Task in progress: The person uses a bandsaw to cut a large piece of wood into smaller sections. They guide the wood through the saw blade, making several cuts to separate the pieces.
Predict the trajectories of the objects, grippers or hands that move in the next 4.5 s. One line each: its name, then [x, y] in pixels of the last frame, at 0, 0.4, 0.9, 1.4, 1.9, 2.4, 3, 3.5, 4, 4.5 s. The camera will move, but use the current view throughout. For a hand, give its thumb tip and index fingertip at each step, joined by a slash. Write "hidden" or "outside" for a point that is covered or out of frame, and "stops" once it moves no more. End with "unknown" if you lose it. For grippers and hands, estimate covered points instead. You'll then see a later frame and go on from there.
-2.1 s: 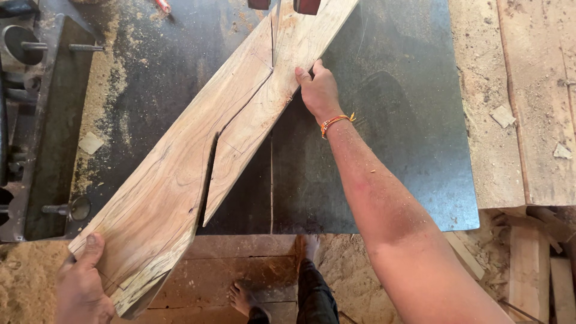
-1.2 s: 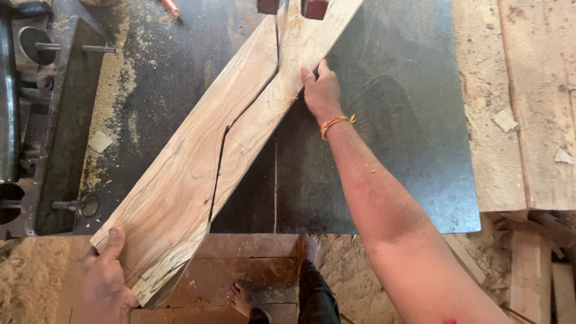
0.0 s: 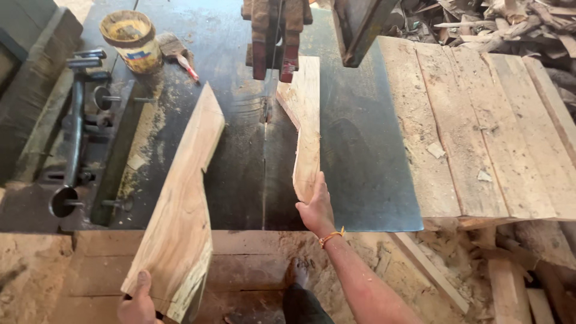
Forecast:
wide shaped wooden board with dark grain: [183, 209] [184, 212] [173, 208] [213, 210] [222, 211] [285, 247] [347, 194] [344, 182] [337, 149] [334, 132]
narrow pale zigzag wood piece: [308, 126] [382, 146] [454, 124] stops
left hand: [145, 266]/[143, 268] [161, 281]/[162, 282] [176, 275]/[180, 275] [229, 301]/[233, 301] [223, 289]/[209, 267] [293, 321]/[293, 287] [336, 221]/[319, 181] [332, 195]/[330, 165] [333, 164]/[323, 129] [332, 148]/[321, 113]
right hand: [298, 204]/[324, 173] [378, 222]/[408, 193] [453, 227]/[462, 222] outside [271, 277]/[280, 262] [377, 318]/[372, 306] [439, 185]/[467, 177] [405, 189]/[424, 173] [398, 146]/[407, 128] [394, 127]/[401, 111]

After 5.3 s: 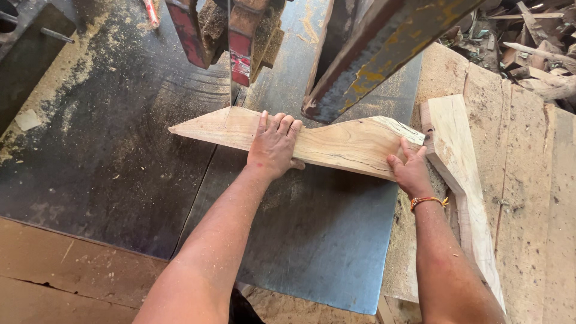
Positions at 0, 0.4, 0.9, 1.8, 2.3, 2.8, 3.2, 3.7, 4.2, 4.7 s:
wide shaped wooden board with dark grain: [311, 146] [311, 143] [311, 139] [312, 137] [314, 130] [316, 126] [318, 123] [320, 118] [328, 112] [338, 161]
left hand: [302, 170]/[297, 119] [303, 167]/[298, 116] [304, 165]/[299, 114] [306, 159]/[296, 116] [306, 155]/[302, 109] [309, 149]/[296, 109] [303, 142]/[303, 99] [303, 143]/[305, 92] [308, 132]/[312, 83] [311, 173]/[323, 130]
right hand: [387, 156]/[402, 137] [389, 154]/[403, 135] [377, 153]/[405, 133] [376, 148]/[406, 129] [375, 143]/[405, 125] [377, 140]/[406, 122] [377, 137]/[406, 121] [377, 135]/[407, 119] [380, 133]/[412, 123] [388, 199]/[420, 196]

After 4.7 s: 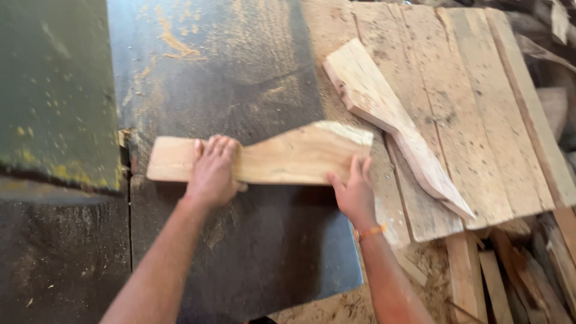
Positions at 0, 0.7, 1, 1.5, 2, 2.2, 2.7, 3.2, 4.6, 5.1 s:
wide shaped wooden board with dark grain: [265, 163] [268, 248] [259, 251] [199, 286] [177, 283] [160, 289] [141, 299] [136, 297] [130, 289] [129, 288]
left hand: [244, 189]/[234, 142] [243, 305]/[228, 256] [229, 288]/[209, 253] [161, 273]/[141, 244] [141, 254]/[78, 227] [128, 253]/[77, 222] [117, 239]/[84, 212] [118, 236]/[87, 209] stops
right hand: [330, 175]/[358, 157] [362, 230]/[386, 208] [357, 218]/[370, 199] [299, 315]/[307, 286] outside/[275, 309] outside outside outside outside outside

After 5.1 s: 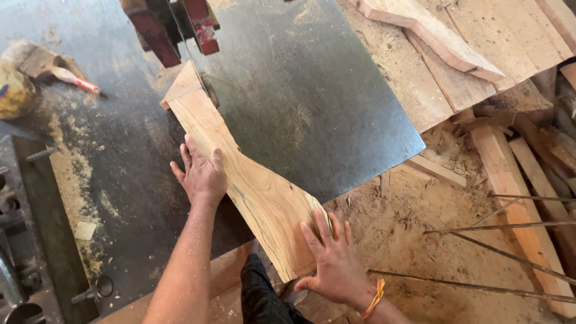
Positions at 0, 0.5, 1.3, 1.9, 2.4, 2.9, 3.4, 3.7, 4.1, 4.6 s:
wide shaped wooden board with dark grain: [243, 182] [241, 172] [243, 168] [241, 166] [239, 160] [237, 158] [235, 156] [234, 155] [231, 153] [230, 149]
left hand: [217, 151]/[185, 138] [218, 146]/[185, 134] [218, 142]/[186, 130] [220, 145]/[189, 132] [216, 140]/[186, 127] [212, 136]/[183, 123] [209, 132]/[180, 120] [208, 131]/[179, 119] [205, 129]/[178, 116] [205, 126]/[177, 113]
right hand: [291, 289]/[304, 220] [264, 233]/[276, 182] [246, 214]/[258, 163] [254, 214]/[261, 164] [250, 207]/[258, 158] [245, 205]/[254, 155] [243, 203]/[251, 154] [240, 201]/[249, 151] [237, 200]/[247, 153] [233, 196]/[244, 150]

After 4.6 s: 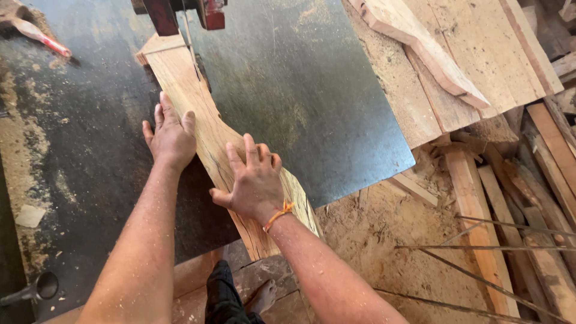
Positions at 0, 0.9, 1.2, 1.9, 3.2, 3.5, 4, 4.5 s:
wide shaped wooden board with dark grain: [216, 142] [214, 138] [217, 143] [214, 131] [225, 137] [224, 137] [221, 136] [219, 132]
left hand: [191, 114]/[160, 96] [195, 124]/[166, 107] [203, 134]/[169, 111] [196, 125]/[167, 105] [191, 111]/[164, 93] [188, 109]/[161, 91] [185, 107]/[159, 88] [182, 105]/[156, 86]
right hand: [214, 193]/[232, 145] [212, 186]/[228, 139] [220, 192]/[233, 143] [212, 177]/[229, 132] [242, 248]/[245, 205] [239, 247]/[242, 205] [236, 247]/[237, 203] [231, 246]/[233, 201]

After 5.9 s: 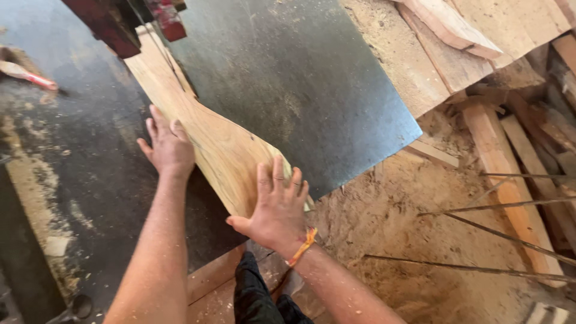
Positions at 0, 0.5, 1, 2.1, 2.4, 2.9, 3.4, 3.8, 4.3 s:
wide shaped wooden board with dark grain: [209, 135] [211, 134] [206, 129] [208, 127] [209, 131] [215, 146] [242, 179] [247, 168] [282, 181]
left hand: [176, 121]/[151, 107] [182, 124]/[155, 111] [176, 117]/[152, 104] [170, 112]/[147, 97] [171, 114]/[147, 99] [184, 135]/[158, 120] [213, 171]/[182, 157] [233, 183]/[185, 169] [259, 187]/[214, 161]
right hand: [232, 223]/[267, 162] [245, 219]/[270, 165] [238, 211]/[264, 158] [223, 211]/[254, 160] [226, 215]/[256, 162] [242, 234]/[270, 180] [278, 267]/[298, 206] [320, 226]/[314, 167] [330, 256]/[337, 198]

